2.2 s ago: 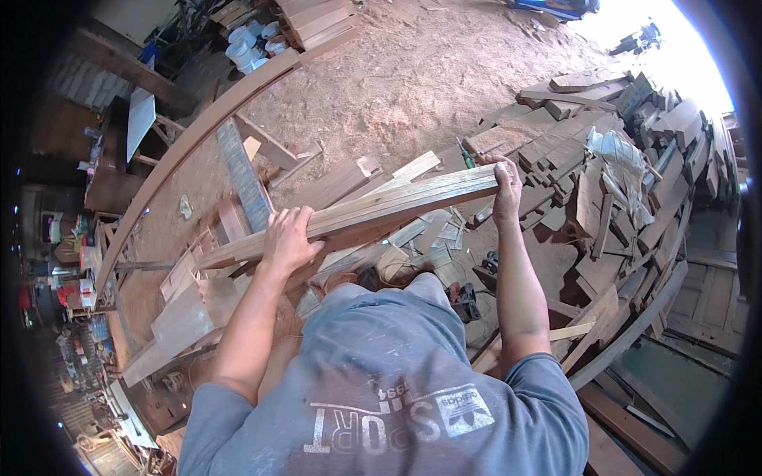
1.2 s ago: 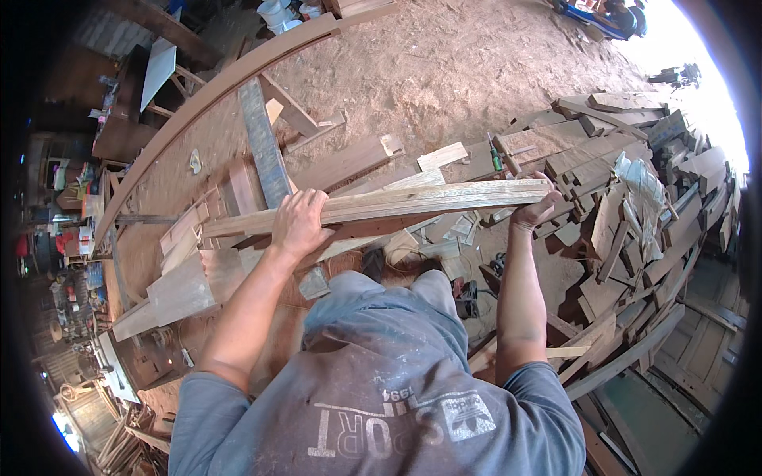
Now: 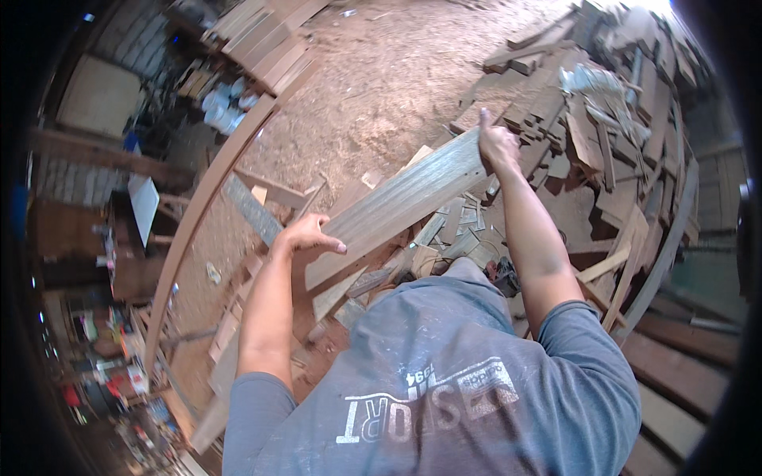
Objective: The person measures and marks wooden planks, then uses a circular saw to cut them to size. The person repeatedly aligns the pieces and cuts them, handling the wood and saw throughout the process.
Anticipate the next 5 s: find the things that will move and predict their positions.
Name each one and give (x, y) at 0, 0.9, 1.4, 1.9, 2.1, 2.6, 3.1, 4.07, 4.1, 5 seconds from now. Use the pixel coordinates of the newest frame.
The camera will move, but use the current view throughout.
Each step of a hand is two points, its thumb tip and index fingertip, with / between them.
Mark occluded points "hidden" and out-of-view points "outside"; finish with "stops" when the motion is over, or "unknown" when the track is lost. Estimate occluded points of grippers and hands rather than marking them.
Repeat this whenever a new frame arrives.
stack of wooden planks: (387, 208) (390, 212) (391, 196) (411, 207) stops
left hand: (342, 251)/(332, 226) (339, 249)/(330, 219) (456, 202)/(463, 142) (456, 195)/(468, 138) (454, 192)/(469, 138) (457, 191)/(472, 134) (456, 191)/(471, 136) (453, 191)/(462, 130) stops
right hand: (484, 110)/(496, 134) (475, 120)/(489, 142) (509, 179)/(508, 180) (468, 199)/(468, 198) (469, 202)/(468, 201) (469, 207)/(471, 207) stops

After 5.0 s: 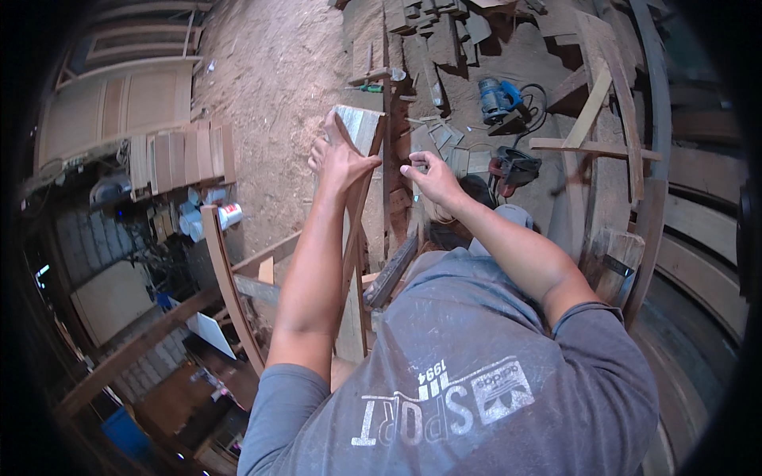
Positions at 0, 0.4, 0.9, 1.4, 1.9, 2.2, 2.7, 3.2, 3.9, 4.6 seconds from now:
stack of wooden planks: (351, 212) (331, 227) (332, 266) (333, 270) (332, 270) (333, 270) (332, 271) (333, 257) (338, 206) (338, 206)
wooden square saw guide: (593, 109) (593, 109) (593, 109) (593, 109) (593, 109) (593, 109) (593, 109) (593, 109) (593, 109) (583, 92)
left hand: (377, 162)/(326, 111) (335, 279)/(293, 232) (340, 325)/(303, 287) (344, 324)/(304, 288) (343, 326)/(304, 290) (343, 326)/(306, 288) (344, 328)/(307, 291) (341, 324)/(305, 295) (356, 287)/(311, 262) (351, 211)/(331, 192)
right hand: (403, 168)/(413, 157) (376, 144)/(368, 116) (386, 148)/(321, 140) (385, 140)/(325, 136) (387, 144)/(325, 136) (386, 143)/(325, 136) (386, 141)/(325, 138) (384, 151)/(325, 144) (431, 152)/(431, 134) (624, 167)/(639, 147)

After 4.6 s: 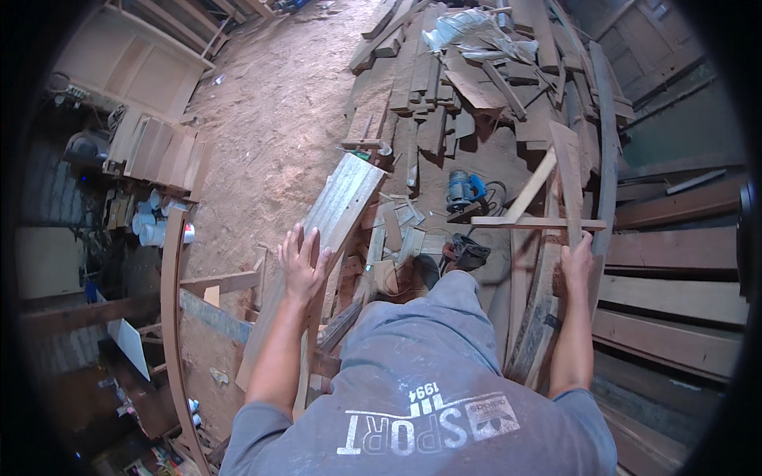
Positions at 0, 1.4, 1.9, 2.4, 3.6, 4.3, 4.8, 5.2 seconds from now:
wooden square saw guide: (542, 188) (316, 215) (319, 202) (327, 203) (318, 216) (333, 197) (334, 203) (328, 199)
red circular saw: (466, 252) (466, 252) (466, 252) (466, 252) (471, 273) (471, 267) (415, 224) (369, 222)
left hand: (327, 252)/(314, 229) (310, 239)/(295, 225) (315, 234)/(301, 218) (310, 228)/(298, 212) (296, 236)/(291, 221) (314, 225)/(305, 212) stops
right hand: (568, 247)/(583, 231) (386, 257)/(379, 222) (381, 237)/(386, 214) (444, 289)/(449, 289) (463, 267)/(468, 264) (487, 249)/(487, 239) (449, 227)/(450, 215) (413, 229)/(417, 219)

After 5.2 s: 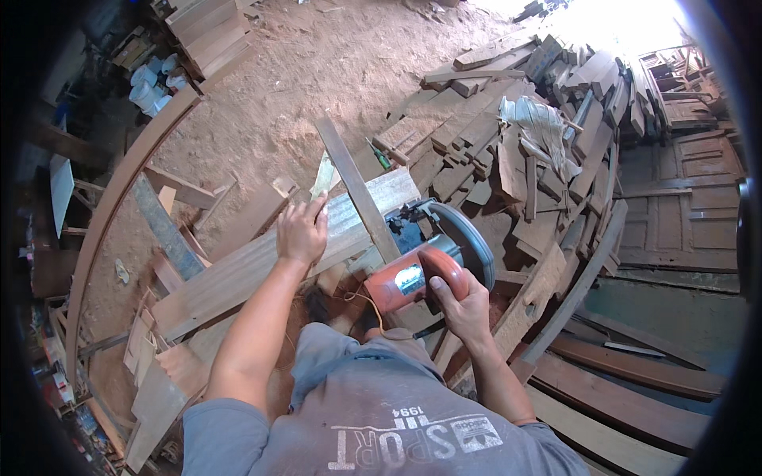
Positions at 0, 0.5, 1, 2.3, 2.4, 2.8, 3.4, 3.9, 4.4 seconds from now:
wooden square saw guide: (349, 188) (345, 183) (344, 179) (339, 170) (340, 171) (340, 169) (335, 159) (346, 183) (350, 205)
red circular saw: (429, 264) (422, 252) (417, 237) (395, 206) (395, 204) (388, 196) (380, 183) (425, 216) (443, 293)
right hand: (434, 278)/(437, 269) (426, 269)/(429, 251) (419, 248)/(418, 231) (401, 205)/(398, 195) (401, 202)/(397, 192) (389, 189)/(388, 188) (377, 166)/(378, 170) (435, 206)/(431, 202) (445, 285)/(440, 293)

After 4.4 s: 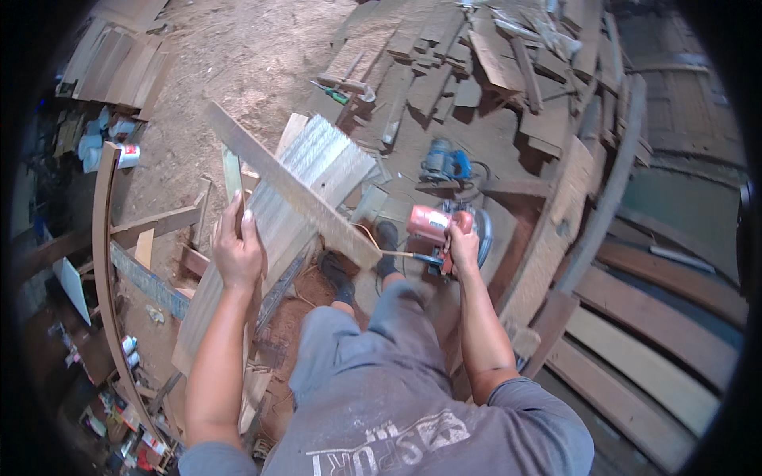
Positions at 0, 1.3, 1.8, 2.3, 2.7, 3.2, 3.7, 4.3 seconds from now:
wooden square saw guide: (280, 188) (267, 175) (266, 190) (531, 202) (557, 212) (563, 249) stops
red circular saw: (452, 231) (428, 233) stops
left hand: (248, 214)/(239, 193) (250, 221)/(239, 202) (253, 209)/(245, 189) (234, 197)/(226, 182) (254, 201)/(235, 187) (277, 310)/(273, 295) (268, 298)/(284, 282) (220, 297)/(229, 275)
right hand: (451, 221)/(449, 232) (312, 128)/(309, 128) (372, 208)/(349, 226) (540, 235)/(526, 226) (555, 260)/(551, 261) (423, 137)/(412, 142) (349, 124)/(353, 125) (393, 195)/(430, 153)

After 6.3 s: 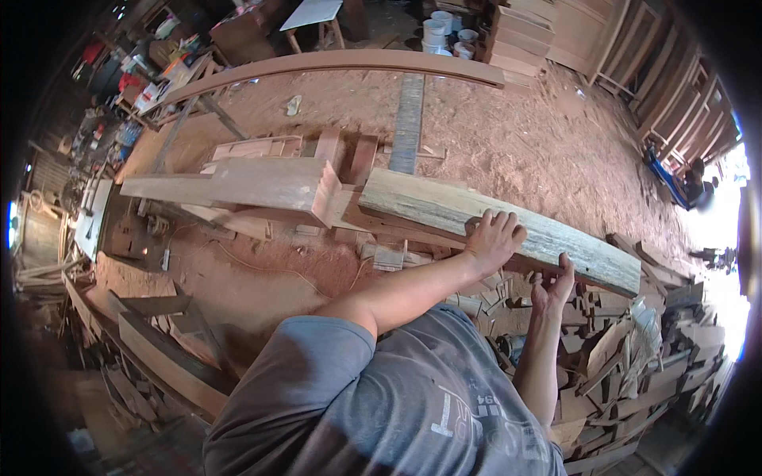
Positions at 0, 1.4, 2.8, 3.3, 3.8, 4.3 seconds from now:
stack of wooden planks: (500, 232) (496, 233) (451, 226) stops
left hand: (510, 240)/(516, 229) (387, 225)/(378, 224) (348, 222)/(346, 226) (349, 221)/(345, 224) (346, 222)/(328, 233) (347, 223)/(334, 231)
right hand: (566, 252)/(561, 253) (583, 261)/(573, 265) (560, 254)/(551, 257) stops

